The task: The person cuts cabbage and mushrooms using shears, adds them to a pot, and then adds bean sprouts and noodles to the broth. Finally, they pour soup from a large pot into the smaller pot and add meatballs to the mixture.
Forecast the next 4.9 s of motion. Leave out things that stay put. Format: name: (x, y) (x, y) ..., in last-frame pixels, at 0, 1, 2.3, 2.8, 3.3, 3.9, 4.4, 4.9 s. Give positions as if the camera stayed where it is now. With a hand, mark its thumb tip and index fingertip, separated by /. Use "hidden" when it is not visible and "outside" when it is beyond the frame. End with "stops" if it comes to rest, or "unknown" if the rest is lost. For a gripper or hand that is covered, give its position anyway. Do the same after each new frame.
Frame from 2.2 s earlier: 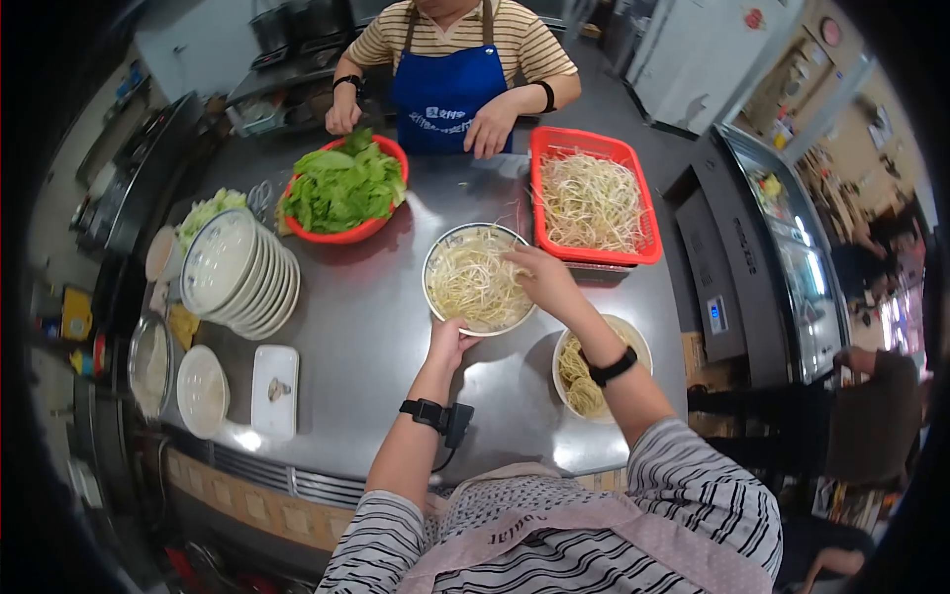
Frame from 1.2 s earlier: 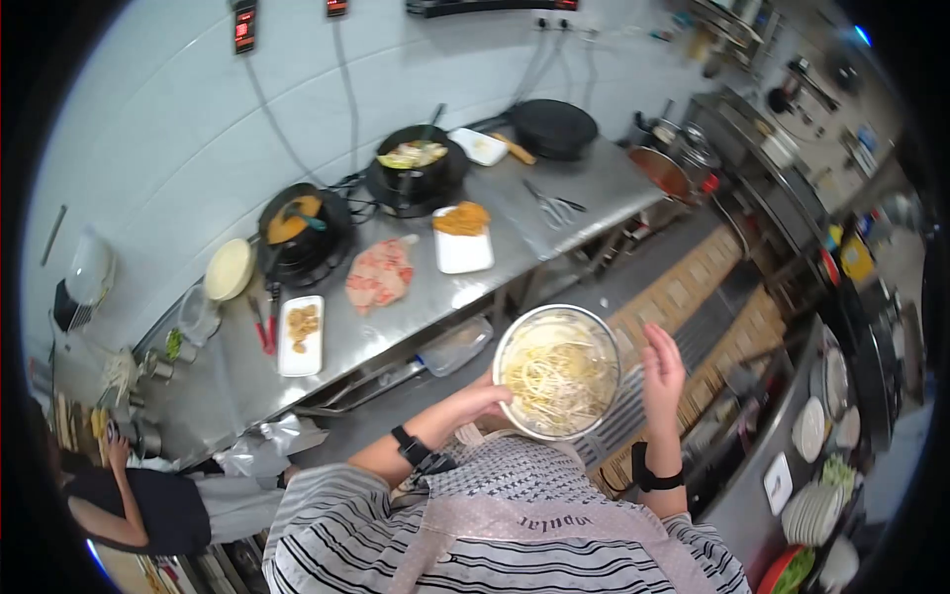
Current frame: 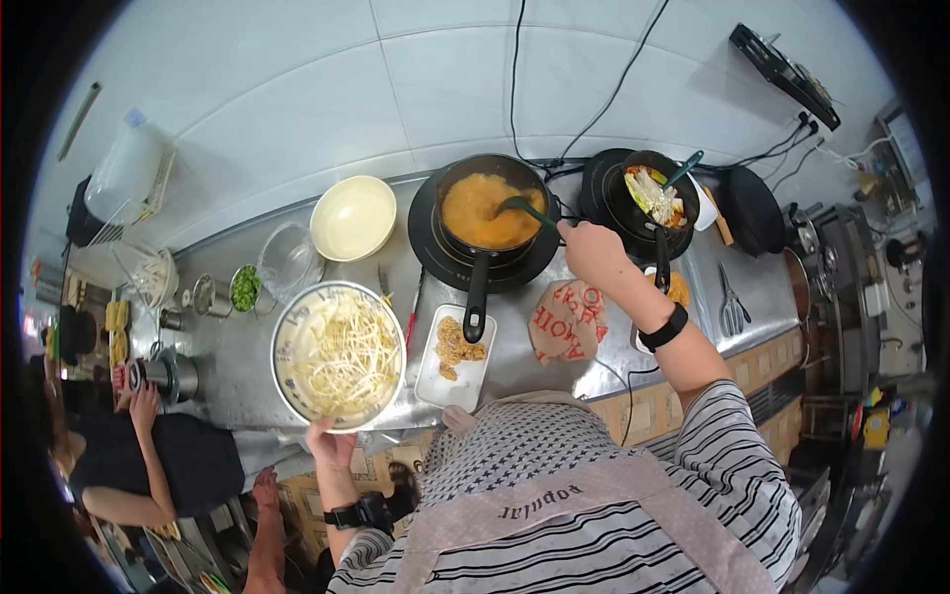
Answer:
white bowl with blue patterned rim: (338, 356) (380, 272) (468, 165) (363, 258) (352, 368) stops
portion of bean sprouts and noodles: (347, 358) (382, 280) (498, 222) (488, 207) stops
dark green ladle: (534, 214) (537, 219) (557, 205) (525, 222) (517, 243) (518, 232) (496, 234) (490, 238)
left hand: (326, 420)/(330, 385) (342, 329)/(353, 293) (475, 235)/(464, 177) (355, 317)/(348, 279) (351, 415)/(350, 387) (366, 420)/(366, 395) (371, 419)/(369, 408) (342, 421)/(340, 413)
right hand: (575, 247)/(568, 232) (572, 265)/(566, 242) (581, 263)/(580, 232) (557, 269)/(555, 241) (552, 308)/(556, 274) (562, 294)/(556, 263) (557, 272)/(551, 242) (556, 268)/(550, 239)

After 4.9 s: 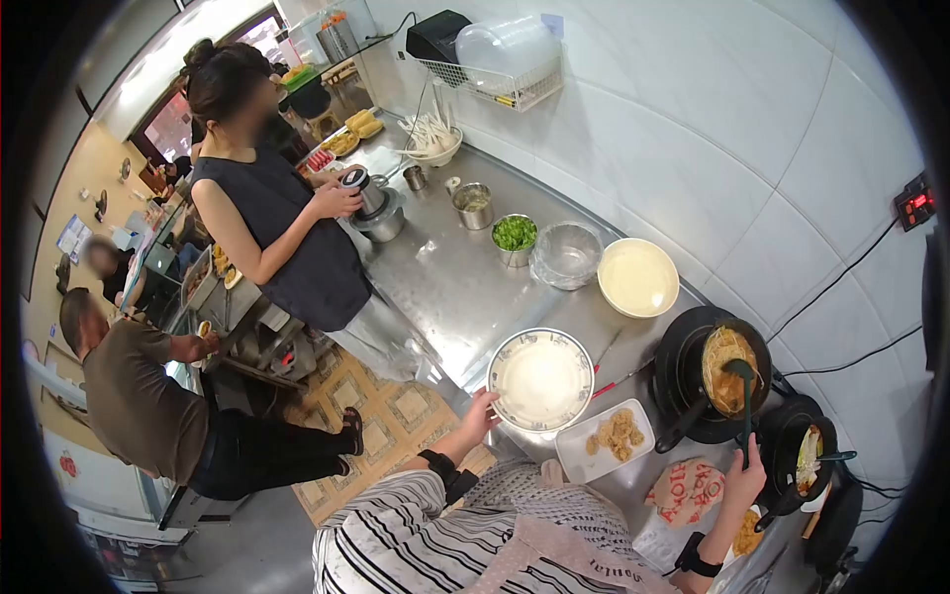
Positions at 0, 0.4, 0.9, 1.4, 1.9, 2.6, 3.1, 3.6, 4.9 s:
electric food chopper: (373, 203) (373, 203) (373, 203) (389, 192) (450, 155) hidden hidden hidden hidden
left hand: (495, 397)/(493, 388) (434, 364)/(431, 355) (361, 239)/(359, 238) (373, 206)/(374, 211) (439, 175)/(430, 177) (462, 399)/(486, 393) (547, 554)/(556, 549) outside outside
right hand: (742, 453)/(756, 432) (728, 438)/(747, 424) (731, 490)/(750, 483) (584, 326)/(594, 323) (555, 372)/(567, 373) (407, 501)/(422, 500) (433, 589)/(435, 590) outside unknown

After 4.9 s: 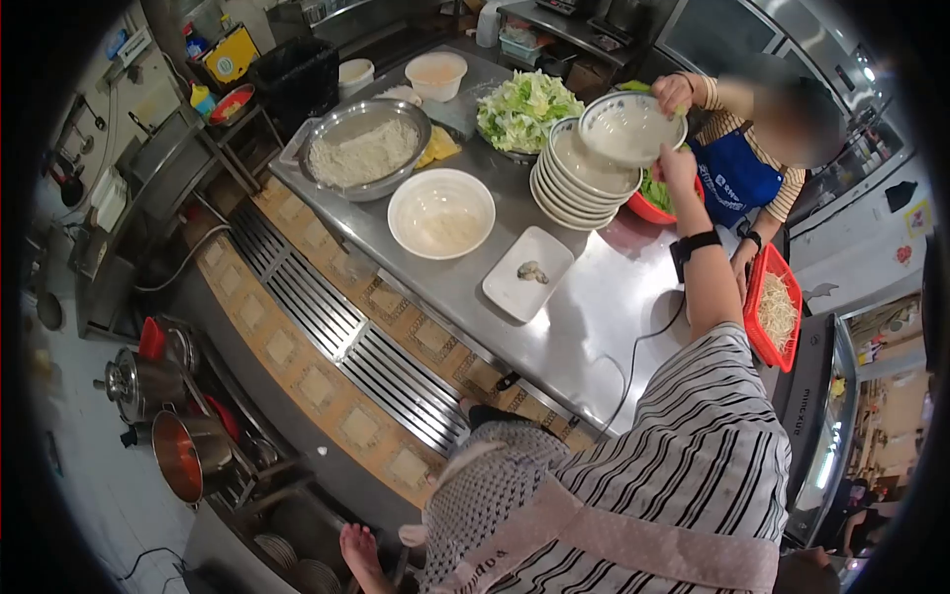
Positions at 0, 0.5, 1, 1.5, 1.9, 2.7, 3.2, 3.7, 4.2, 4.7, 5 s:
white bowl with blue patterned rim: (631, 128) (650, 301) hidden hidden hidden hidden hidden hidden hidden hidden hidden
left hand: (344, 532)/(345, 524) (380, 553)/(380, 549) outside outside outside outside outside outside outside outside outside
right hand: (664, 145)/(660, 159) (472, 361)/(464, 354) (386, 485)/(367, 474) outside outside outside outside outside outside stops

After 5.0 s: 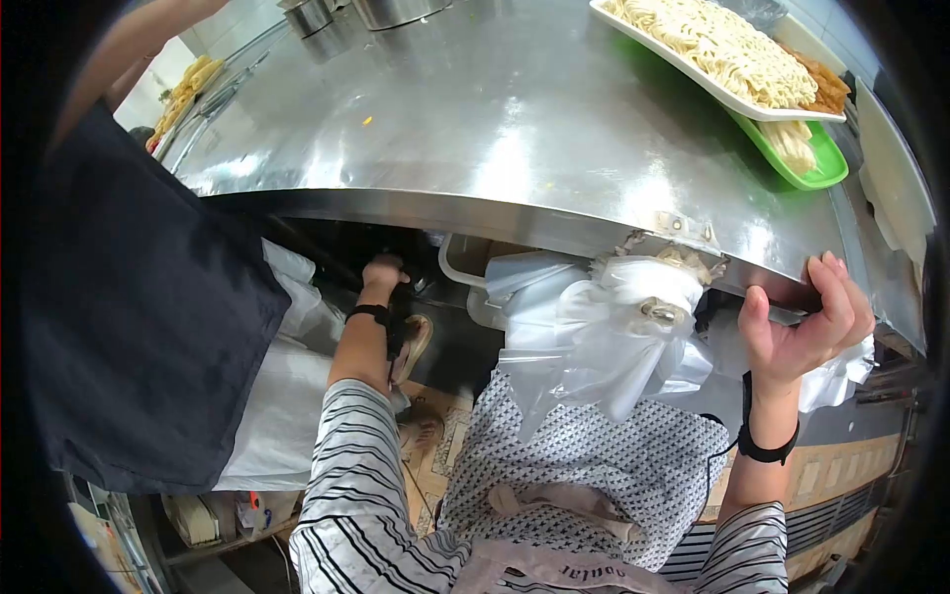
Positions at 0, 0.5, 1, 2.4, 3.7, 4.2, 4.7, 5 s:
glossy black bowl: hidden hidden hidden hidden hidden hidden outside (385, 4)
left hand: (405, 272)/(398, 269) (396, 263)/(397, 262) (379, 246)/(378, 242) (397, 245)/(392, 239) unknown

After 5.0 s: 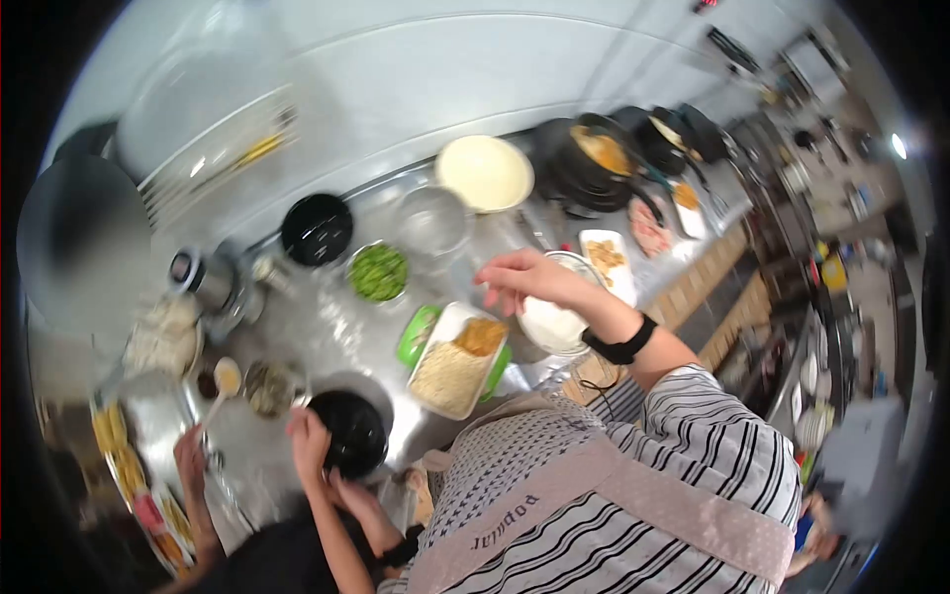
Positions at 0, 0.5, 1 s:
glossy black bowl: (346, 432) (380, 420) (380, 420)
left hand: (341, 473)/(332, 472) (433, 453)/(415, 470) (505, 407)/(489, 409)
right hand: (486, 271)/(481, 281) (647, 184)/(645, 163) (669, 187)/(665, 171)

